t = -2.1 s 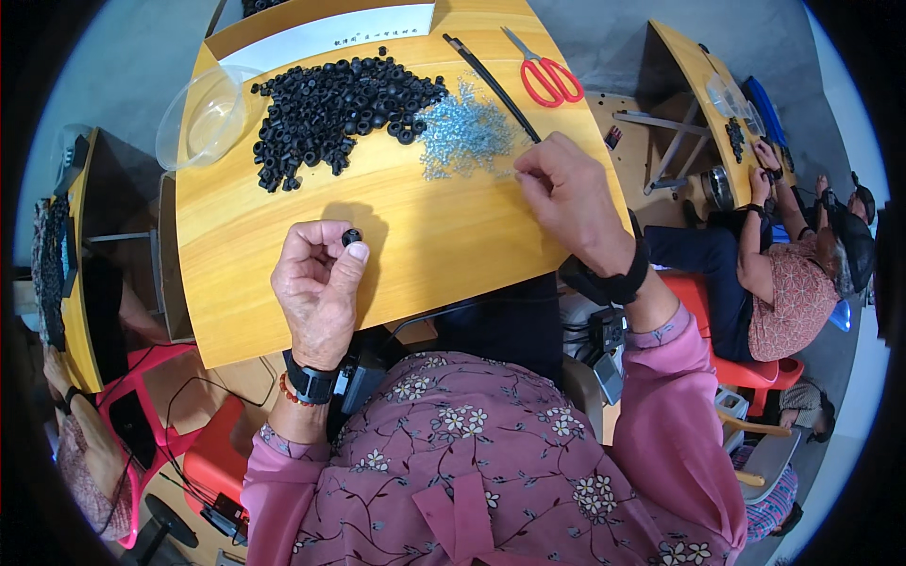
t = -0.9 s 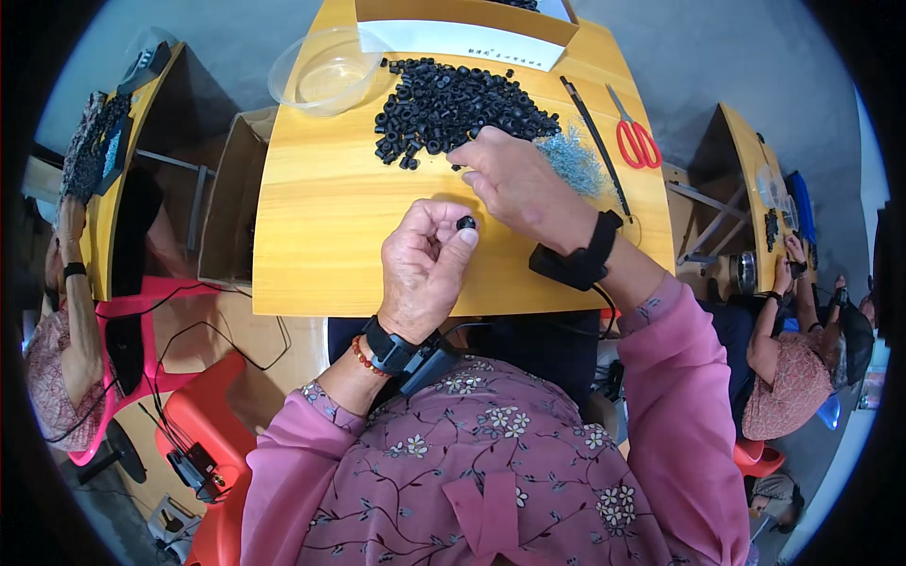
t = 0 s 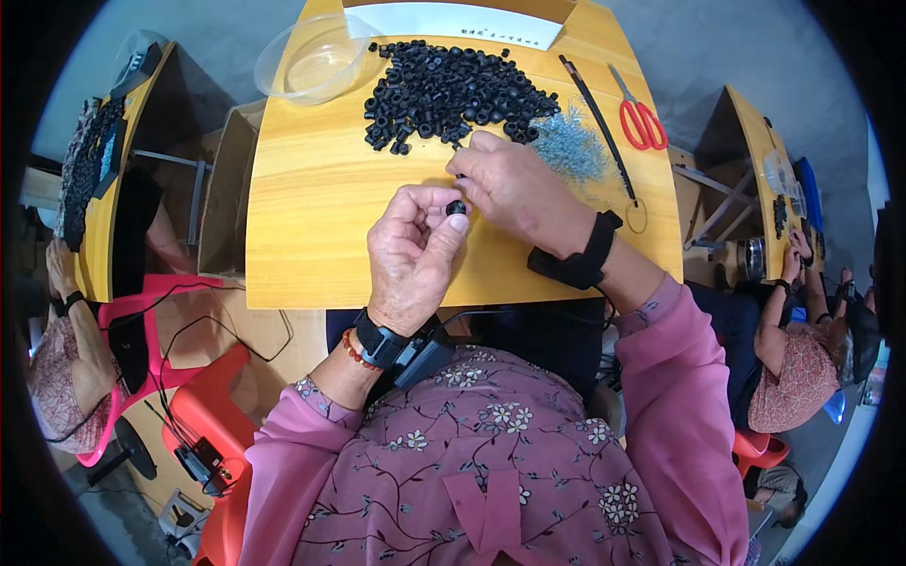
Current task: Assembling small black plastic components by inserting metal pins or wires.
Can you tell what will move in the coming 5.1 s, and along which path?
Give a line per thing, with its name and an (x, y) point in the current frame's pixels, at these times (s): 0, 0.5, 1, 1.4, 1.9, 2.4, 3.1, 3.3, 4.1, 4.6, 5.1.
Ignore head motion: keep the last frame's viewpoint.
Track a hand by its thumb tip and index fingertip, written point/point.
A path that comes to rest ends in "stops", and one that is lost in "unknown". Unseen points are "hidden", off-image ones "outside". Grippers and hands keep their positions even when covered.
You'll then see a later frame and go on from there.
black round plastic cap: (456, 208) (460, 212) (457, 211) (460, 213) (460, 215) (460, 220) (474, 227) (471, 226) (469, 219) (471, 232) (477, 231)
small black plastic insert: (460, 177) (483, 197) (483, 198) (475, 204) (472, 210) (469, 216) hidden hidden hidden hidden hidden
left hand: (462, 216)/(456, 199) (467, 223)/(454, 201) (464, 222)/(454, 203) (467, 225)/(457, 204) (470, 226)/(458, 204) (469, 232)/(457, 214) (466, 232)/(457, 222) (467, 225)/(464, 210) (457, 223)/(459, 214) (454, 222)/(465, 220) (465, 228)/(475, 233)
right hand: (465, 183)/(462, 171) (493, 202)/(481, 186) (491, 206)/(484, 194) (482, 209)/(476, 198) (480, 217)/(474, 205) (480, 219)/(471, 212) (494, 236)/(481, 217) (491, 234)/(474, 212) (480, 250)/(473, 193) (469, 263)/(485, 232) (479, 265)/(492, 232)

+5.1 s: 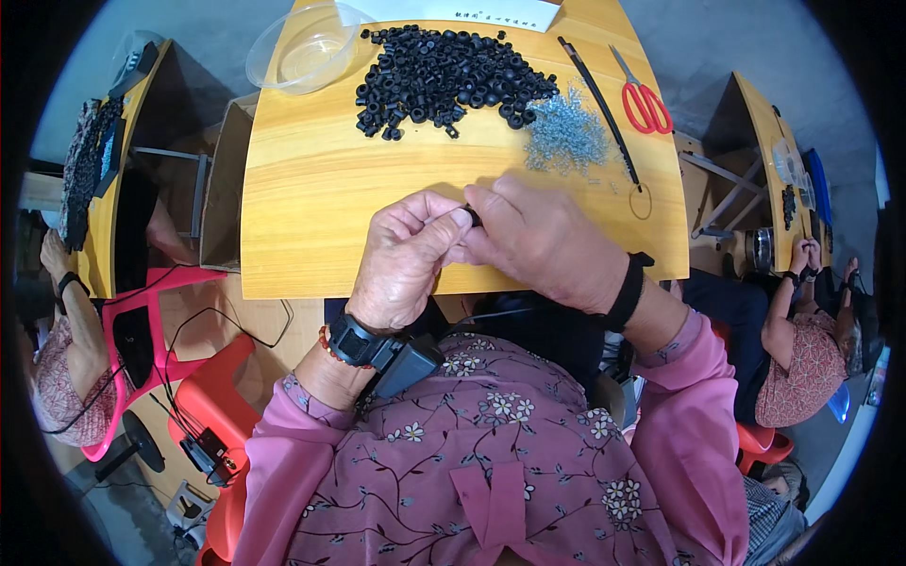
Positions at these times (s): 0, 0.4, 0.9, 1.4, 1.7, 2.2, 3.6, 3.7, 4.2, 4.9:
black round plastic cap: (515, 122) (515, 122) (515, 122) (515, 122) (515, 122) (515, 122) (519, 119) (522, 120) (479, 157) (474, 155)
left hand: (457, 212)/(469, 218) (471, 221)/(474, 226) (464, 210)/(476, 213) (459, 210)/(472, 218) (461, 206)/(475, 219) (469, 212)/(478, 223) (485, 144)/(516, 106) (488, 148)/(522, 114) (457, 166)/(487, 140) (459, 159)/(481, 142)
right hand: (473, 251)/(485, 216) (485, 245)/(492, 228) (475, 255)/(480, 217) (466, 250)/(467, 211) (472, 237)/(494, 214) (478, 249)/(493, 228) (524, 261)/(530, 247) (522, 263)/(529, 249) (541, 246)/(547, 231) (610, 201)/(613, 201)

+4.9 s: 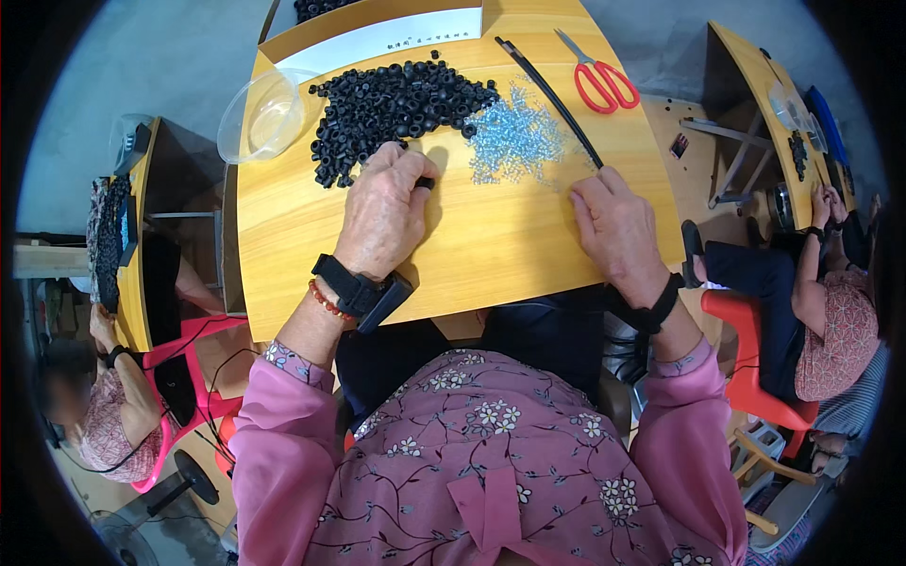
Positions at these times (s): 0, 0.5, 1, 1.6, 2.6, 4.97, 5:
black round plastic cap: (425, 183) (374, 187) (381, 201) (393, 225) (381, 240) (367, 248) (365, 249)
left hand: (414, 189)/(429, 169) (358, 192)/(385, 174) (370, 207)/(385, 190) (398, 234)/(397, 206) (405, 248)/(390, 216) (382, 244)/(393, 229) (381, 246)/(391, 230)
right hand: (578, 196)/(583, 196) (578, 201)/(580, 189) (565, 209)/(568, 191) (427, 240)/(411, 206) (428, 236)/(405, 222) (420, 240)/(397, 210) (420, 241)/(397, 211)

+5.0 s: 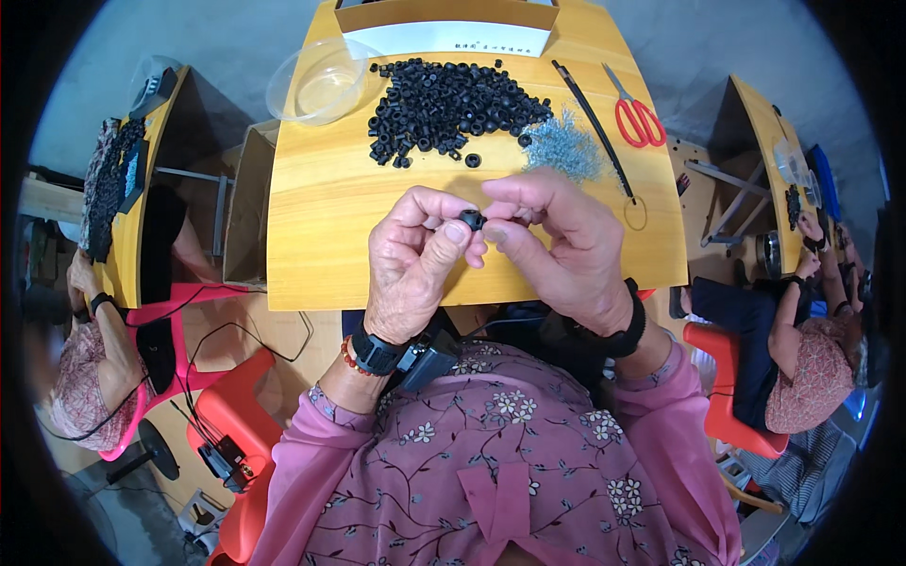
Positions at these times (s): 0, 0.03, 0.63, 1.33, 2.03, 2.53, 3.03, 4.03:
black round plastic cap: (471, 221) (471, 221) (472, 230) (475, 219) (326, 185) (412, 198) hidden hidden
left hand: (459, 224)/(464, 213) (459, 226)/(463, 214) (465, 242)/(468, 218) (469, 233)/(464, 212) (317, 190)/(320, 179) (398, 194)/(397, 169) (427, 220)/(423, 198) (421, 225)/(417, 211)
right hand: (500, 226)/(494, 194) (500, 227)/(494, 195) (499, 232)/(493, 206) (494, 212)/(483, 213) (495, 233)/(488, 234) (497, 232)/(490, 181) (562, 167)/(556, 148) (577, 44)/(573, 42)

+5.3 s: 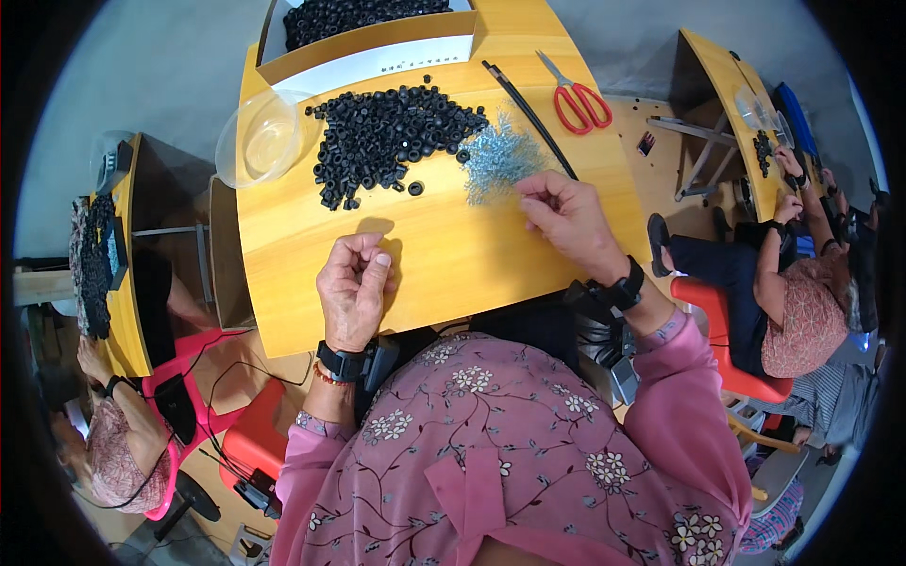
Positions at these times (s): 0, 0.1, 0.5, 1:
right hand: (526, 202)/(519, 195) (518, 206)/(513, 201) (491, 211)/(490, 204) (507, 208)/(508, 203)

